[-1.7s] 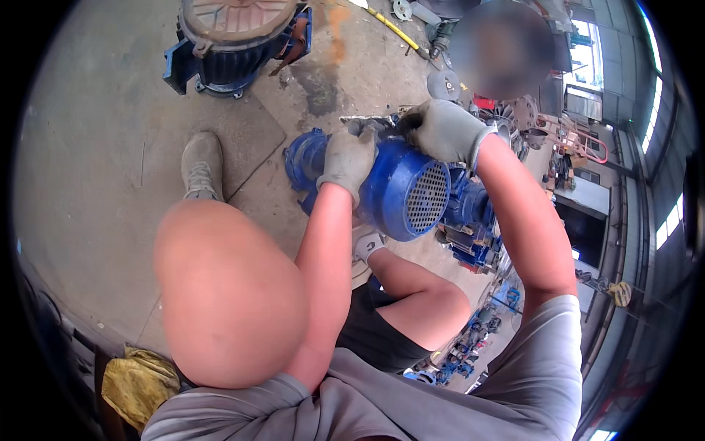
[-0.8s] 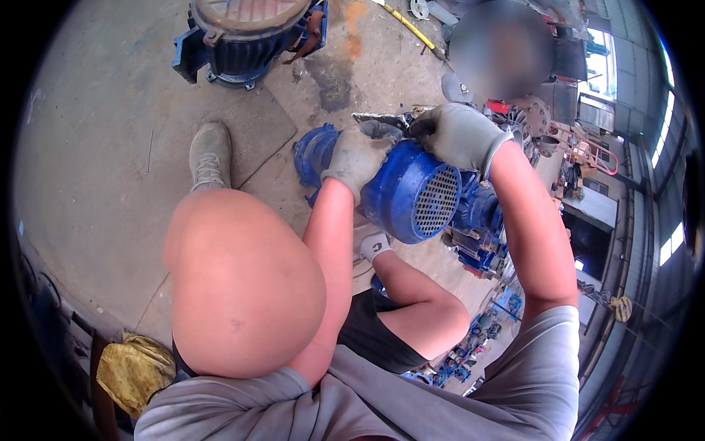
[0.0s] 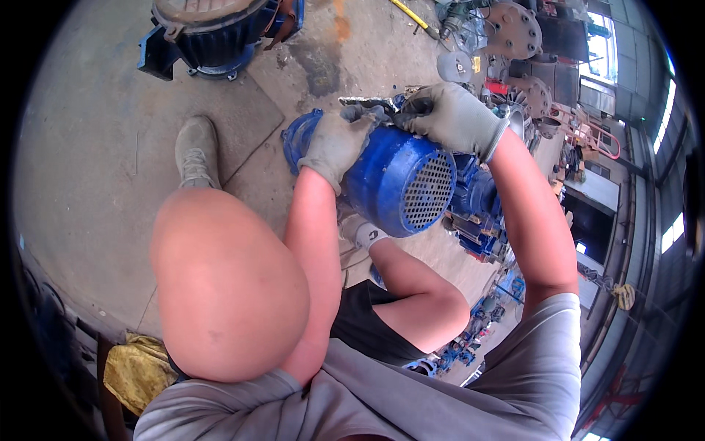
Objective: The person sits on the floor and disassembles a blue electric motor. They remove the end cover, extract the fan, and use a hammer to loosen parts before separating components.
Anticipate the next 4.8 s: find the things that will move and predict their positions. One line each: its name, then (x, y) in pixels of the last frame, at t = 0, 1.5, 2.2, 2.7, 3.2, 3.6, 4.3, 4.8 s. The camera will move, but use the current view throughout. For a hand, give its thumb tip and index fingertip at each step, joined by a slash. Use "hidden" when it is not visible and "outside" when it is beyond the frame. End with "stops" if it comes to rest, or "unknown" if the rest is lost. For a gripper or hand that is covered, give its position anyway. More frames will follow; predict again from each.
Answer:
left hand: (377, 120)/(377, 121) (383, 121)/(383, 121) (381, 125)/(373, 114) (381, 129)/(385, 124) (382, 131)/(384, 120) (392, 127)/(391, 117) (373, 99)/(379, 106) (347, 95)/(360, 84)
right hand: (409, 126)/(408, 118) (375, 61)/(387, 63) (315, 91)/(305, 75) (425, 64)/(417, 51) (322, 65)/(332, 53) (543, 170)/(516, 136) (497, 282)/(486, 258) (481, 298)/(483, 277)

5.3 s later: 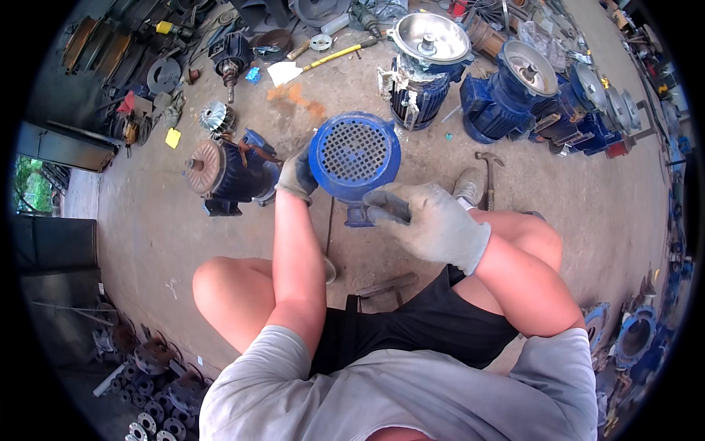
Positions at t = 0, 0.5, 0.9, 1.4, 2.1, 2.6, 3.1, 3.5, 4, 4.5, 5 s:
blue motor fan cover: (355, 155) (355, 155) (355, 155) (355, 155) (355, 155) (355, 155) (355, 155) (355, 155) (355, 155) (356, 153) (254, 53)
small silver wrench: hidden hidden hidden hidden hidden hidden hidden hidden hidden (426, 181) (408, 133)
left hand: (311, 143)/(322, 135) (306, 141)/(320, 134) (310, 144)/(322, 138) (319, 155)/(320, 141) (247, 150)/(256, 139) (597, 165)/(585, 146) (565, 191)/(568, 188) (243, 86)/(258, 55) (234, 93)/(271, 93) (312, 128)/(339, 134) (169, 86)/(221, 54)
right hand: (379, 220)/(373, 200) (371, 226)/(366, 206) (373, 222)/(369, 201) (367, 227)/(362, 209) (389, 157)/(385, 154) (578, 146)/(561, 137) (527, 244)/(525, 239) (555, 223)/(548, 224) (420, 98)/(420, 101) (382, 121)/(384, 150) (420, 20)/(364, 43)

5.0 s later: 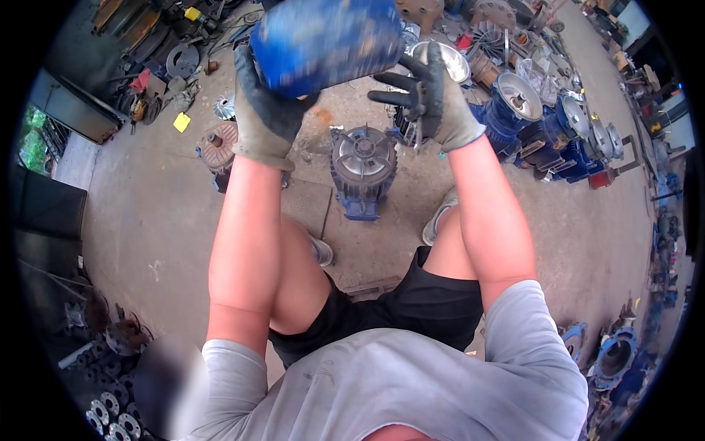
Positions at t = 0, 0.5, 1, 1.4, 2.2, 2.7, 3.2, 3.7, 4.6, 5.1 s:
blue motor fan cover: (326, 42) (360, 102) (328, 87) (373, 78) (295, 56) (149, 91) (252, 317) (239, 311) hidden hidden
small silver wrench: (419, 128) (437, 143) hidden hidden hidden hidden hidden (448, 156) (487, 273) (491, 293)
left hand: (243, 49)/(286, 38) (310, 99)/(328, 104) (310, 100)/(313, 98) (327, 94)/(323, 71) (251, 68)/(258, 69) (187, 128)/(183, 120) (254, 318)/(258, 314) (216, 273)/(222, 275) (323, 171)/(333, 143) (322, 165)/(324, 147)
right hand: (439, 46)/(394, 56) (422, 71)/(412, 70) (422, 102)/(419, 105) (428, 97)/(425, 100) (426, 84)/(421, 80) (447, 77)/(436, 73) (437, 106)/(428, 99) (460, 88)/(441, 86) (469, 273)/(468, 269) (468, 293)/(464, 295)

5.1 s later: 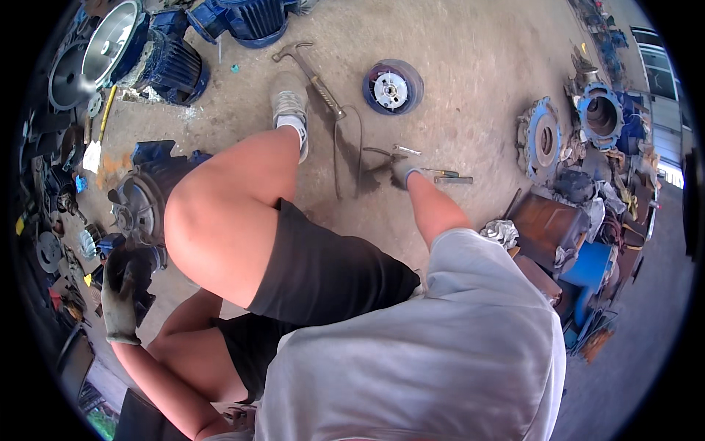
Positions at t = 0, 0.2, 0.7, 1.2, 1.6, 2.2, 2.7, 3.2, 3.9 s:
black-handled circlip pliers: (382, 159) (379, 180) (436, 133) (77, 291) (166, 275) (140, 248) (142, 258) (142, 254) (143, 251)
left hand: (131, 269)/(121, 248) (125, 257)/(119, 242) (108, 265)/(92, 242) (108, 302)/(96, 265) (159, 281)/(147, 263) (152, 252)/(136, 236) (130, 264)/(129, 250) (133, 265)/(137, 252) (140, 265)/(142, 254)
right hand: (392, 160)/(391, 163) (381, 168)/(382, 170) (424, 137)/(424, 130) (129, 289)/(119, 264) (185, 291)/(183, 287) (161, 247)/(153, 263) (158, 261)/(152, 278) (157, 260)/(153, 275) (159, 256)/(152, 270)

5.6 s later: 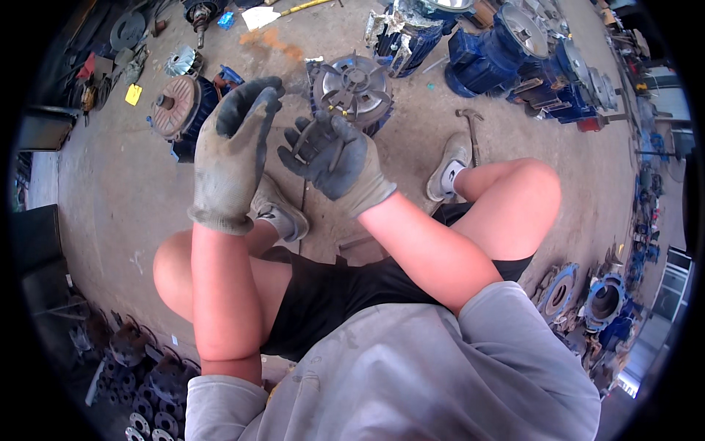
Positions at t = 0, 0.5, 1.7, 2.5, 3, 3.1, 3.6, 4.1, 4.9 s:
black-handled circlip pliers: (340, 116) (331, 124) (336, 111) (346, 112) (347, 112) (348, 113) (351, 112) (346, 112) (532, 291)
left hand: (265, 100)/(272, 86) (297, 103)/(303, 87) (332, 76)/(334, 69) (330, 78)/(334, 71) (336, 79)/(345, 71) (338, 81)/(348, 71) (347, 83)/(357, 72) (339, 76)/(343, 67) (431, 140)/(454, 132)
right hand: (337, 120)/(322, 120) (335, 126)/(324, 127) (329, 126)/(305, 128) (326, 131)/(313, 139) (325, 131)/(312, 142) (326, 129)/(313, 142) (334, 128)/(319, 143) (328, 137)/(315, 142) (488, 296)/(475, 268)

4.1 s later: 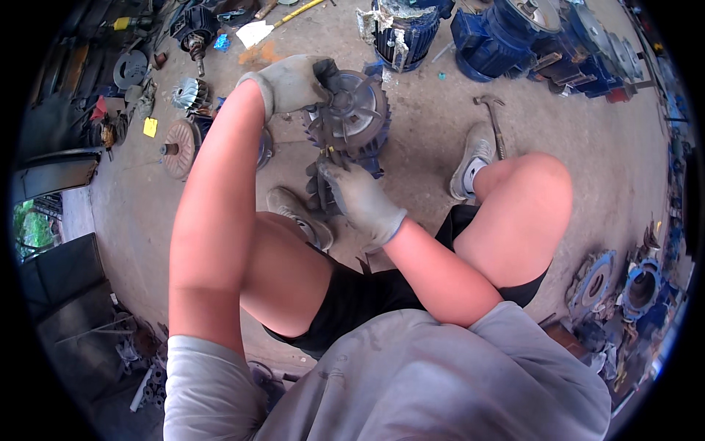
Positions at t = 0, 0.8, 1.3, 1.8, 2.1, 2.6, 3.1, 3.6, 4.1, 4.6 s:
black-handled circlip pliers: (328, 146) (508, 358) (504, 263) hidden hidden hidden hidden hidden (496, 260) (496, 260)
left hand: (325, 97)/(329, 84) (410, 180)/(438, 166) (373, 149)/(390, 123) (341, 132)/(347, 109) (355, 108)/(364, 91) (347, 106)/(357, 88) (350, 130)/(359, 108) (468, 222)/(484, 171) (266, 101)/(261, 74) (295, 102)/(278, 80)
right hand: (323, 165)/(312, 170) (480, 338)/(469, 307) (494, 261)/(495, 261) (504, 349)/(506, 333) (423, 416)/(419, 408) (389, 401)/(381, 395) (377, 374)/(373, 365) (489, 207)/(484, 190) (540, 189)/(535, 188) (533, 137)/(537, 132)

